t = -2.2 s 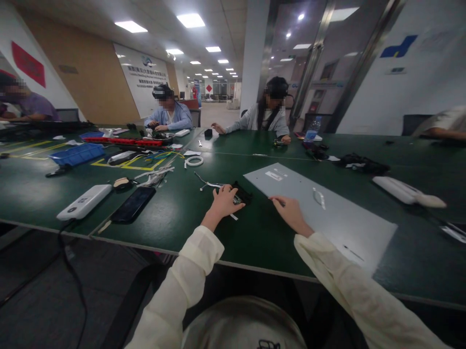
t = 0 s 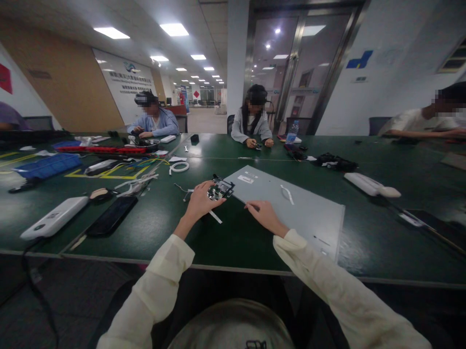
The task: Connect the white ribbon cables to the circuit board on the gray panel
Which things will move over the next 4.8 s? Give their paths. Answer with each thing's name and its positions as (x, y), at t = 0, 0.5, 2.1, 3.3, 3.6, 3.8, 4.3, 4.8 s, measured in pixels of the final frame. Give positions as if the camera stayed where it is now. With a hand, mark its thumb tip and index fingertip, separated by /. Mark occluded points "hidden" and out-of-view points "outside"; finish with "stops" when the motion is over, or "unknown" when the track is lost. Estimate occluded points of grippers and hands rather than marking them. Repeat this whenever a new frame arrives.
gray flat panel: (288, 207) (286, 205) (258, 207) (257, 208) (257, 208) (257, 208) (257, 208) (250, 207)
white ribbon cable: (288, 194) (288, 194) (262, 190) (260, 189) (260, 189) (259, 189) (258, 189) (253, 188)
white ribbon cable: (216, 216) (216, 216) (216, 216) (215, 233) (197, 211) (195, 207) (194, 203) (188, 205)
left hand: (223, 199)/(216, 186) (216, 196)/(210, 182) (211, 201)/(217, 201) (208, 222)/(215, 229) (195, 203)/(198, 206) (198, 207)/(198, 204) (197, 210)/(198, 198) (195, 212)/(184, 190)
right hand: (248, 206)/(244, 209) (247, 207)/(243, 211) (266, 192)/(266, 196) (264, 193)/(263, 197) (264, 194)/(263, 198) (264, 194)/(262, 198) (263, 195)/(261, 199) (258, 192)/(256, 195)

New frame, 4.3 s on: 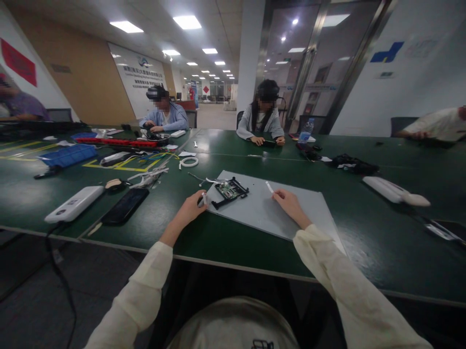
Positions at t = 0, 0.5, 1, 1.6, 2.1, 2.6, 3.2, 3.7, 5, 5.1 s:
circuit board in black bracket: (229, 192) (229, 192) (229, 192) (220, 195) (223, 193) (240, 194) (249, 198) stops
gray flat panel: (268, 207) (260, 206) (253, 204) stops
white ribbon cable: (271, 188) (266, 186) (258, 186) (256, 186) (258, 185) (257, 184) (267, 180) (269, 181) (264, 180) (264, 180)
white ribbon cable: (205, 199) (199, 200) (192, 200) (193, 204) stops
left hand: (207, 205)/(208, 193) (204, 207)/(195, 185) (198, 211)/(182, 188) (220, 203)/(211, 180) (226, 201)/(213, 182) (246, 202)/(229, 185) (253, 199)/(240, 186) (240, 197)/(237, 185) (219, 195)/(219, 198) (219, 194)/(220, 197)
right hand: (274, 195)/(273, 198) (269, 191)/(267, 194) (261, 192)/(259, 194) (259, 192)/(258, 195) (260, 191)/(259, 194) (259, 190)/(258, 193) (264, 188)/(264, 186) (262, 191)/(266, 184) (255, 205)/(261, 183) (256, 205)/(261, 183)

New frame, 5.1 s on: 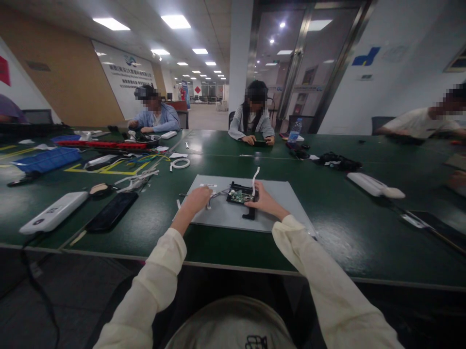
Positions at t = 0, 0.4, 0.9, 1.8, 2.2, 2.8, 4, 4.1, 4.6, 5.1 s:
white ribbon cable: hidden (209, 184) (210, 183) (198, 179) (195, 182) (197, 179) (196, 179) (195, 180) (190, 184) (190, 184)
left hand: (210, 195)/(212, 198) (209, 183)/(211, 183) (201, 183)/(203, 185) (193, 186)/(194, 188) (186, 188)/(190, 190) (185, 190)/(197, 182) (191, 185)/(200, 175) (199, 184)/(206, 172) (235, 198)/(231, 183) (237, 207)/(227, 186)

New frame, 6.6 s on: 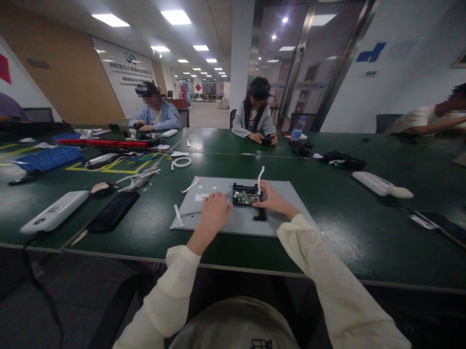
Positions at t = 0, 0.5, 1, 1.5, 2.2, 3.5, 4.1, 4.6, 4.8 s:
white ribbon cable: (259, 178) (258, 179) (266, 176) (251, 178) (252, 179) (254, 189) stops
left hand: (230, 204)/(225, 202) (252, 197)/(248, 196) (252, 197)/(247, 198) (252, 173)/(253, 177) (249, 172)/(250, 173) (246, 190)/(252, 185) stops
right hand: (254, 206)/(256, 182) (253, 207)/(255, 182) (267, 179)/(265, 179) (259, 185)/(257, 188) (255, 184)/(255, 187) (258, 190)/(258, 195) stops

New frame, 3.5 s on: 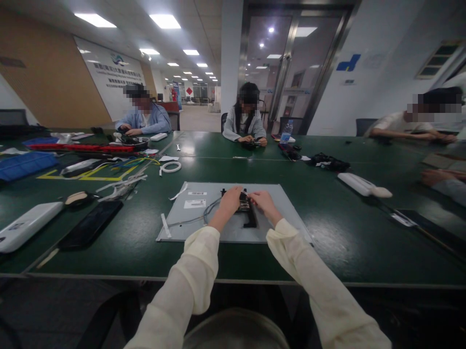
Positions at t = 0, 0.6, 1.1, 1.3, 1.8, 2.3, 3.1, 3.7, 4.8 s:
white ribbon cable: (179, 192) (179, 192) (179, 192) (179, 192) (179, 192) (179, 192) (179, 192) (179, 192) (192, 188)
left hand: (237, 195)/(243, 189) (238, 198)/(243, 192) (236, 197)/(243, 189) (238, 198)/(243, 191) (238, 197)/(243, 192) (234, 197)/(239, 180) (238, 197)/(242, 193) (238, 197)/(242, 193) (186, 188)/(193, 185)
right hand: (249, 195)/(249, 200) (248, 194)/(250, 199) (248, 195)/(250, 200) (249, 194)/(251, 200) (252, 197)/(254, 203) (248, 192)/(251, 197) (252, 199)/(252, 195) (253, 203)/(256, 198) (255, 202)/(252, 196)

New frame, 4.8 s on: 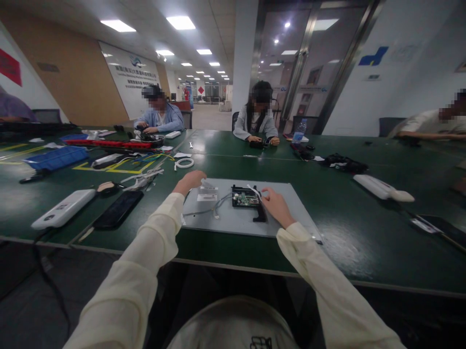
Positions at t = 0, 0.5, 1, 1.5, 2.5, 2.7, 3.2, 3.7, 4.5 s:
white ribbon cable: (205, 182) (193, 184) (199, 176) (226, 188) (225, 191) (226, 190) (225, 187) (224, 195) (220, 202)
left hand: (199, 183)/(206, 180) (195, 181)/(198, 183) (196, 173)/(199, 175) (216, 180)/(222, 181) (226, 188)/(226, 189) (227, 187)/(227, 190) (227, 187)/(225, 190) (225, 191)/(225, 194) (222, 195)/(220, 196)
right hand: (264, 199)/(262, 192) (264, 198)/(261, 191) (265, 196)/(262, 190) (261, 191)/(257, 184) (232, 209)/(229, 204) (233, 205)/(229, 203) (231, 210)/(226, 201) (229, 206)/(226, 205) (223, 209)/(222, 210)

